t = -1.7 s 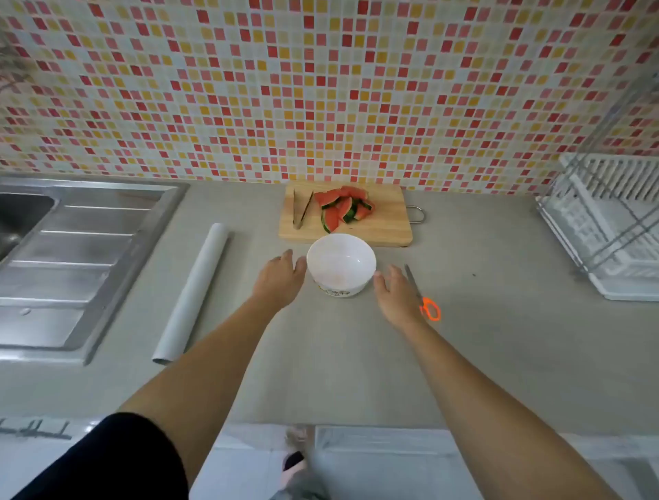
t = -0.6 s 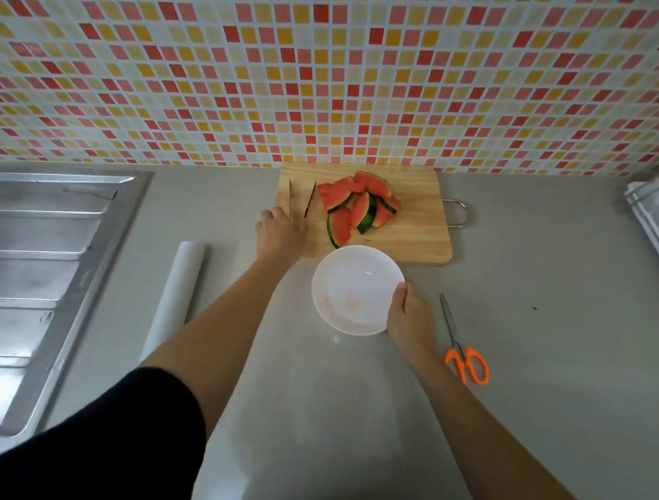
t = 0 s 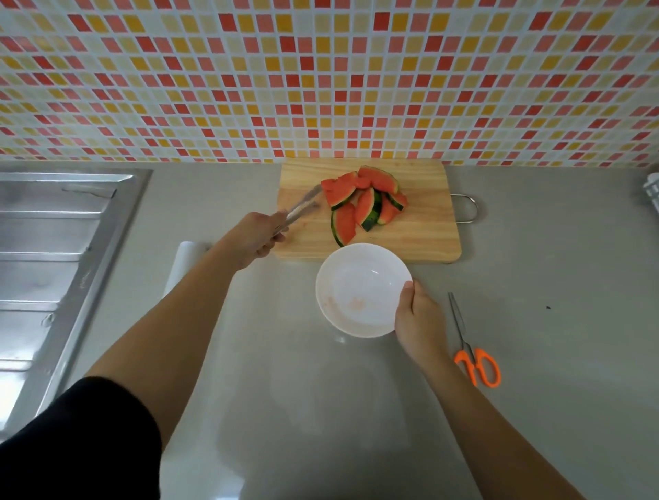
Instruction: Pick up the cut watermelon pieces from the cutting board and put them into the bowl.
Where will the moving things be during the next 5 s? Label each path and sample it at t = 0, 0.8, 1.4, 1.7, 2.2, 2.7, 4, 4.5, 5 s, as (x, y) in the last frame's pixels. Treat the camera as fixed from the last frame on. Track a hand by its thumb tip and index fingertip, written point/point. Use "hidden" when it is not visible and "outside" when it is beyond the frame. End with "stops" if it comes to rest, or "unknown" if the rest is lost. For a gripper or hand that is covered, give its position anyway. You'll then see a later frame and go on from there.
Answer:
metal tongs: (297, 211) (302, 200) (334, 285) (323, 220) (362, 196) (362, 188) (330, 293) (313, 225) (345, 226)
watermelon slice: (340, 190) (331, 185) (364, 304) (360, 294) stops
watermelon slice: (378, 178) (378, 178) (378, 178) (378, 178) (378, 178) (378, 179) (366, 290) stops
left hand: (285, 212)/(289, 233) (287, 200)/(292, 215) (326, 269)/(299, 285) (320, 224)/(289, 225) (322, 225)/(331, 210) (337, 205)/(335, 192) (312, 299)/(318, 274) (312, 239)/(307, 214) (331, 241)/(326, 224)
right hand: (410, 282)/(396, 292) (409, 282)/(394, 289) (412, 283)/(399, 303) stops

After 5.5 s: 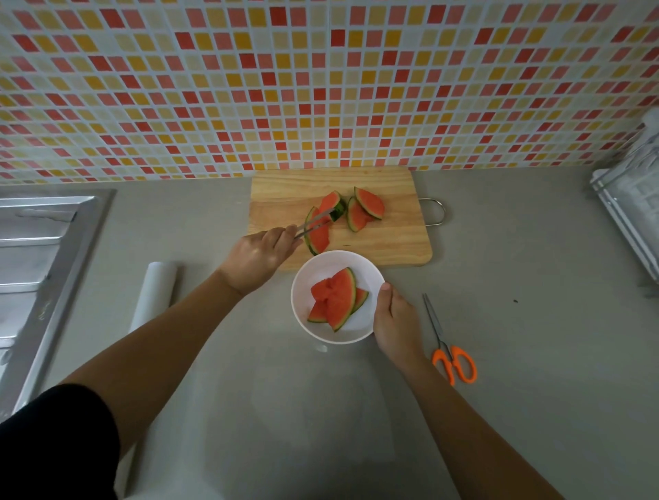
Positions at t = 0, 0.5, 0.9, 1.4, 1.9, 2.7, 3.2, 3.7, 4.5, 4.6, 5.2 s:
metal tongs: (312, 225) (300, 258) (324, 329) (278, 255) (267, 241) (263, 237) (294, 306) (297, 234) (294, 217) (291, 221) (318, 291)
watermelon slice: (332, 207) (340, 227) (364, 311) stops
watermelon slice: (316, 233) (316, 233) (316, 233) (316, 233) (300, 221) (285, 218) (320, 287) stops
watermelon slice: (356, 216) (356, 216) (356, 216) (356, 216) (356, 216) (356, 216) (356, 216) (356, 216) (317, 206) (313, 210) (350, 279)
left hand: (299, 239)/(288, 227) (275, 285)/(268, 263) (295, 342)/(303, 313) (274, 262)/(260, 256) (268, 252)/(251, 246) (265, 243)/(253, 260) (301, 321)/(278, 311) (299, 237)/(277, 254) (292, 228)/(273, 225) (288, 234)/(270, 230) (313, 301)/(311, 283)

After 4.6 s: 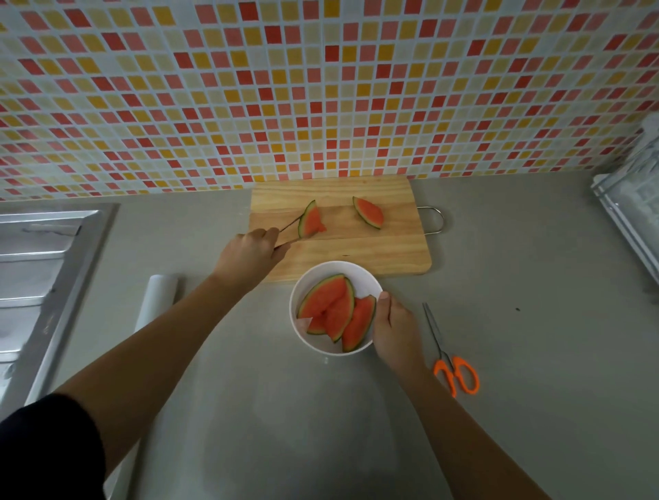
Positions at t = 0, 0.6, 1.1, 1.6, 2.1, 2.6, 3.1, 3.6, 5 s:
metal tongs: (289, 232) (317, 302) (319, 223) (300, 218) (286, 214) (297, 228) (280, 233) (283, 230) (294, 245)
watermelon slice: (311, 221) (349, 288) (350, 293) stops
watermelon slice: (369, 212) (369, 212) (369, 212) (368, 210) (315, 214) (318, 215) (315, 218) (317, 221) (325, 228)
left hand: (286, 245)/(269, 242) (311, 312)/(310, 294) (325, 221)/(300, 245) (353, 215)/(348, 221) (283, 215)/(270, 214) (289, 239)/(281, 224) (274, 242)/(265, 230) (277, 237)/(270, 225) (288, 262)/(281, 242)

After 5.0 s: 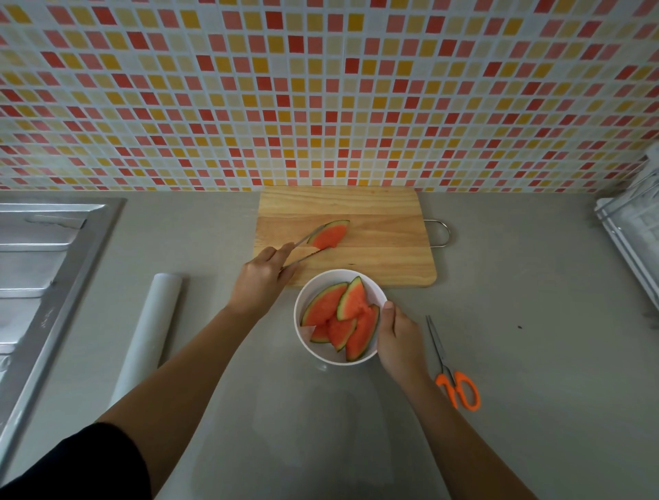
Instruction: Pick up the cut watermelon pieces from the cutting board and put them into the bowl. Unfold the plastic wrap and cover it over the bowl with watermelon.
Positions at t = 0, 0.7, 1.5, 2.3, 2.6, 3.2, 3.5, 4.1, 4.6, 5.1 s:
white bowl: (341, 316) (341, 317) (341, 316) (341, 318) (341, 317) (339, 358) (339, 364) stops
metal tongs: (302, 250) (280, 305) (275, 245) (289, 222) stops
roll of plastic wrap: (141, 356) (141, 356) (141, 356) (141, 356) (141, 356) (141, 356) (141, 356) (141, 356) (94, 441) (96, 398)
watermelon slice: (329, 235) (333, 290) (329, 357) stops
left hand: (294, 267)/(289, 248) (275, 320)/(275, 295) (265, 256)/(263, 251) (291, 232)/(279, 242) (294, 245)/(291, 267) (294, 336)/(300, 354) (234, 338)/(240, 361) (75, 396)/(92, 384) (141, 386)/(145, 393) (147, 349)/(167, 343)
right hand: (389, 305)/(379, 325) (389, 304)/(380, 326) (389, 305)/(381, 329) (388, 305)/(380, 327) (390, 304)/(381, 328) (390, 341)/(381, 363) (379, 344)/(382, 315) (228, 441)/(230, 393) (231, 441)/(231, 394) (248, 407)/(239, 396)

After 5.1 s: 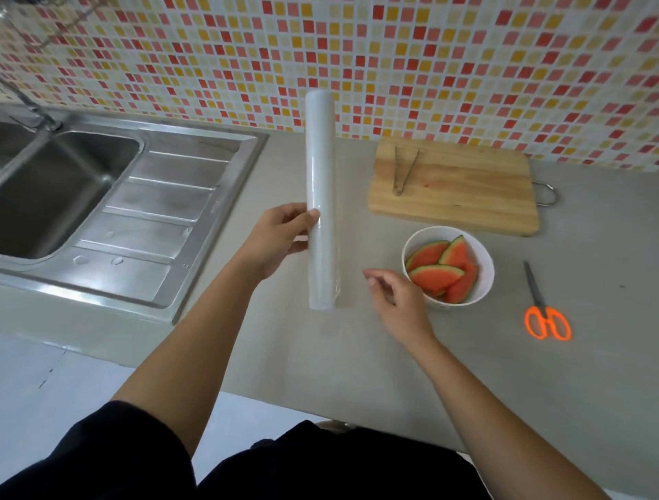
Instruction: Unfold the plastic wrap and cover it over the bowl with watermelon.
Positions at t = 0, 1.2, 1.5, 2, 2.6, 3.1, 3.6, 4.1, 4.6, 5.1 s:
roll of plastic wrap: (321, 202) (499, 117) (508, 120) (514, 136) (530, 132) (534, 152) (519, 179) (511, 185) (502, 180) (493, 177)
left hand: (320, 209)/(328, 213) (489, 148)/(487, 138) (502, 148)/(492, 135) (512, 158)/(495, 143) (525, 168)/(510, 145) (526, 187)/(515, 163) (516, 213)/(504, 186) (506, 220)/(493, 193) (500, 217)/(482, 192) (492, 212)/(479, 188)
right hand: (375, 277)/(367, 269) (482, 251)/(488, 252) (501, 264)/(511, 263) (553, 201)/(542, 206) (552, 189)/(549, 189) (589, 161)/(581, 160) (587, 147)/(589, 148) (562, 159)/(562, 162) (534, 171)/(538, 172) (517, 181)/(514, 191)

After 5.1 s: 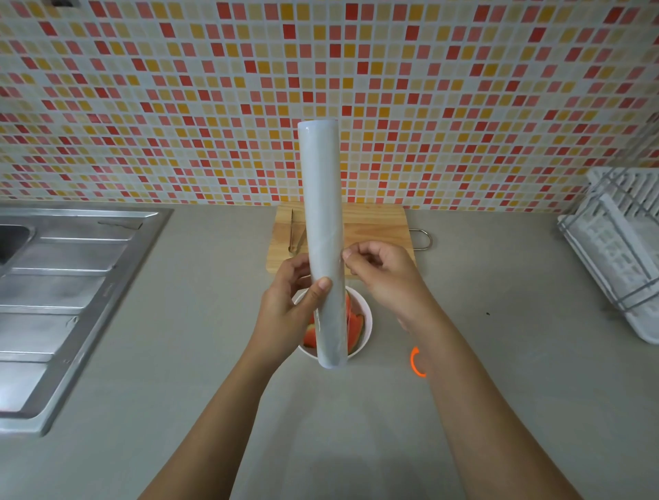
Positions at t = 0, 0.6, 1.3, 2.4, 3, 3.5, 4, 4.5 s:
roll of plastic wrap: (325, 247) (321, 245) (326, 247) (312, 272) (309, 275) (309, 289) (306, 288) (302, 293)
left hand: (326, 278)/(319, 257) (324, 275)/(315, 255) (332, 280)/(319, 253) (304, 256)/(312, 242) (302, 253)/(309, 242) (303, 264)/(307, 254) (302, 264)/(303, 249) (298, 270)/(300, 253)
right hand: (342, 250)/(339, 259) (334, 262)/(339, 251) (338, 245)/(338, 236) (331, 257)/(326, 251) (325, 237)/(324, 237) (330, 229)/(327, 238) (334, 213)/(331, 221) (334, 208)/(334, 211)

